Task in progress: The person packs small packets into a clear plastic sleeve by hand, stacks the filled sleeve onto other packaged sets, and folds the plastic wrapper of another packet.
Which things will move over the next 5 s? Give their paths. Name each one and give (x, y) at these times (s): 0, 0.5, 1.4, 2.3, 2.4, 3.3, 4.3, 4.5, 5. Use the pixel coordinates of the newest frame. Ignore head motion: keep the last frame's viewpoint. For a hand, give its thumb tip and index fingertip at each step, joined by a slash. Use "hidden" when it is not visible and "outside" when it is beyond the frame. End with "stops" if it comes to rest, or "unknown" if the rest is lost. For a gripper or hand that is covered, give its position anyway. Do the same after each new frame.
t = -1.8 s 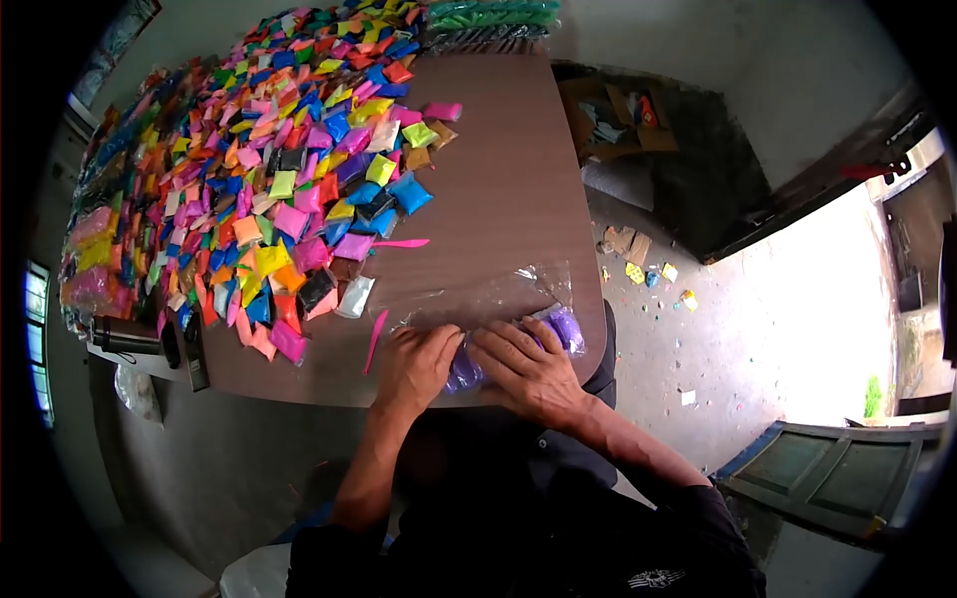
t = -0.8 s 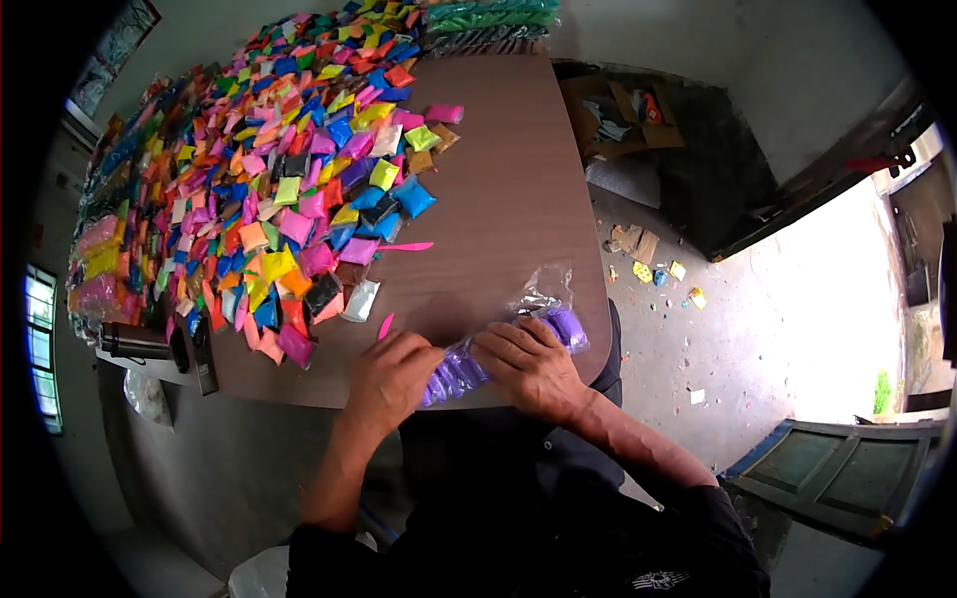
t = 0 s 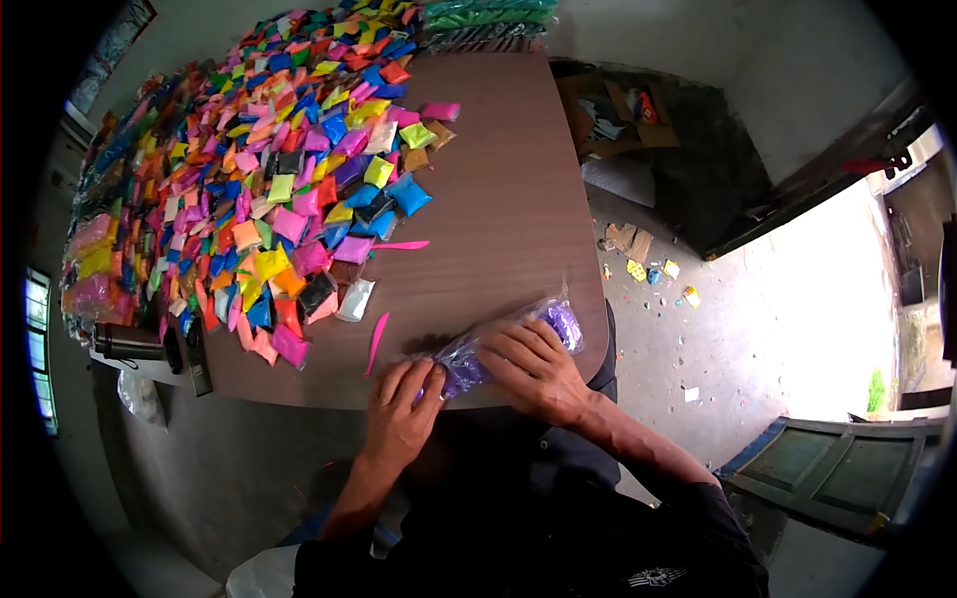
clear plastic sleeve of purple packets: (486, 354) (492, 356) (487, 359) (465, 59) (470, 26) outside stops
left hand: (440, 399)/(438, 372) (438, 398)/(436, 371) (419, 395)/(428, 366) (393, 85)/(394, 55) (404, 48)/(406, 18) outside outside outside (355, 76)/(346, 72)
right hand: (498, 380)/(485, 355) (551, 322)/(541, 304) (575, 363)/(558, 342) (557, 36)/(555, 43) (559, 3)/(557, 14) outside outside outside (573, 166)/(575, 159)

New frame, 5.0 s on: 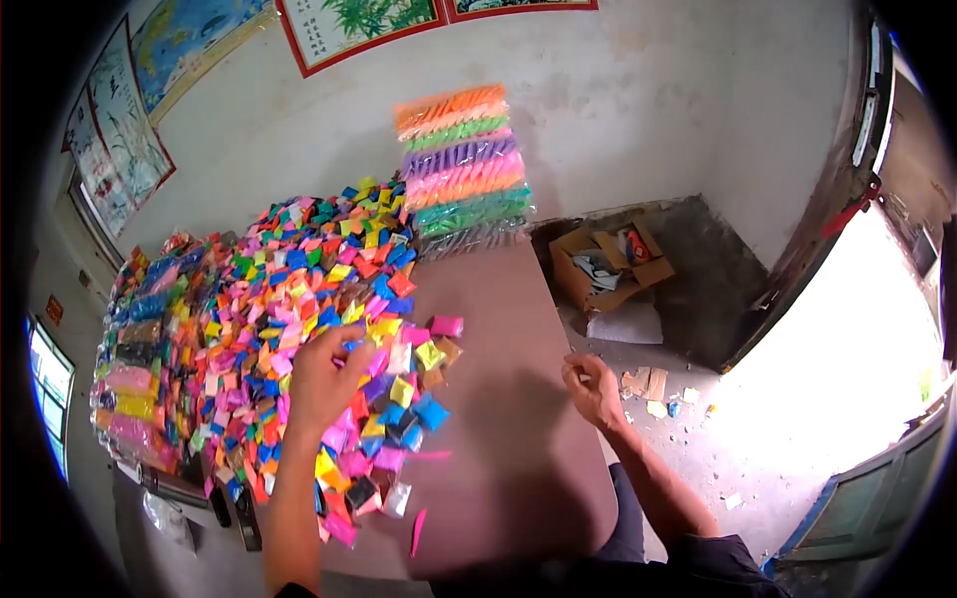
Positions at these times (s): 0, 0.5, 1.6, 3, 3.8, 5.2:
left hand: (368, 347)/(360, 337) (482, 552)/(471, 543) (494, 551)/(486, 542) (499, 568)/(490, 558) (513, 592)/(512, 586) (466, 542)/(459, 542)
right hand: (565, 369)/(567, 359) (567, 501)/(569, 483) (567, 499)/(567, 484) (568, 497)/(565, 484) (565, 595)/(562, 582) (546, 495)/(542, 489)

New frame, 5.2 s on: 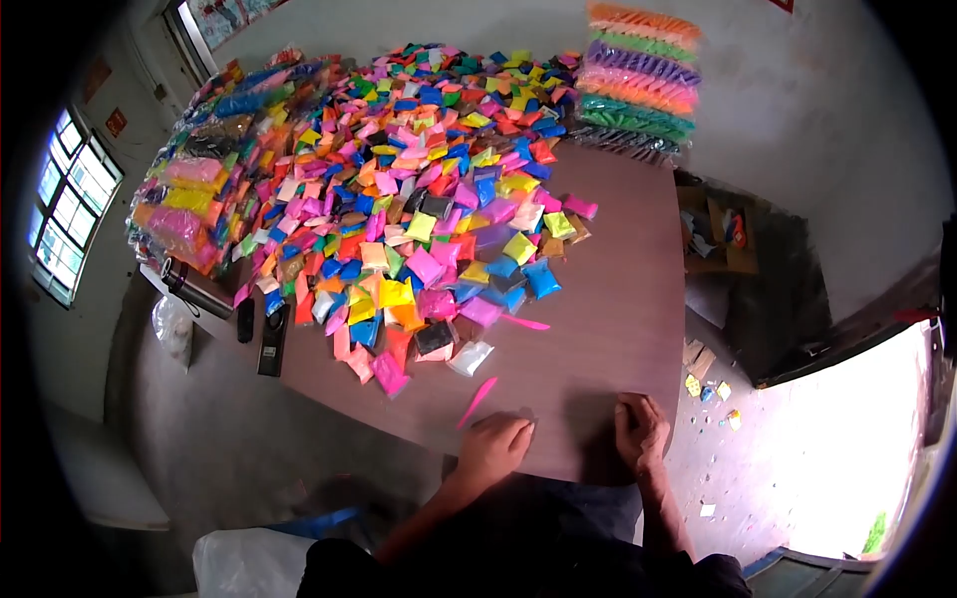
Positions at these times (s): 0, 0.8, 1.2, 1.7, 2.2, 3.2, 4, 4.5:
magenta clay packet: (390, 374) (390, 374) (390, 374) (390, 374) (390, 374) (390, 374) (389, 367) (381, 334)
left hand: (531, 427)/(525, 425) (529, 423)/(522, 424) (525, 423)/(518, 424) (524, 425)/(519, 425) (522, 431)/(516, 428) (527, 427)/(520, 425) (403, 386)/(387, 381) (346, 352)/(335, 345)

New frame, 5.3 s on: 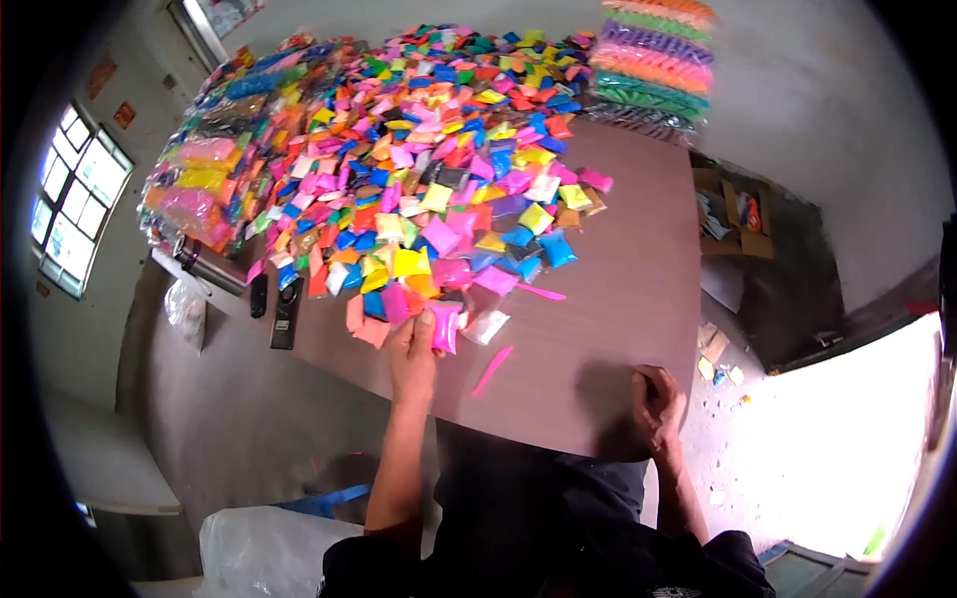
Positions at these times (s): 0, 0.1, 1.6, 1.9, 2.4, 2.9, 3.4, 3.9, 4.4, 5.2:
bright pink clay packet: (444, 326) (483, 340) (582, 381) (589, 359) (617, 315) (612, 324) (610, 331) (602, 330) (605, 325) (611, 318)
left hand: (426, 312)/(442, 322) (461, 320)/(478, 333) (584, 385)/(581, 385) (588, 359)/(584, 363) (610, 326)/(610, 332) (605, 320)/(604, 323) (608, 321)/(601, 333) (597, 320)/(592, 328) (599, 320)/(596, 319) (604, 326)/(602, 325)
right hand: (644, 379)/(644, 372) (624, 382)/(623, 374) (594, 372)/(588, 366) (602, 349)/(593, 345) (633, 307)/(625, 304) (619, 318)/(615, 313) (621, 320)/(615, 319) (610, 321)/(604, 318) (615, 315)/(609, 312) (619, 316)/(614, 310)

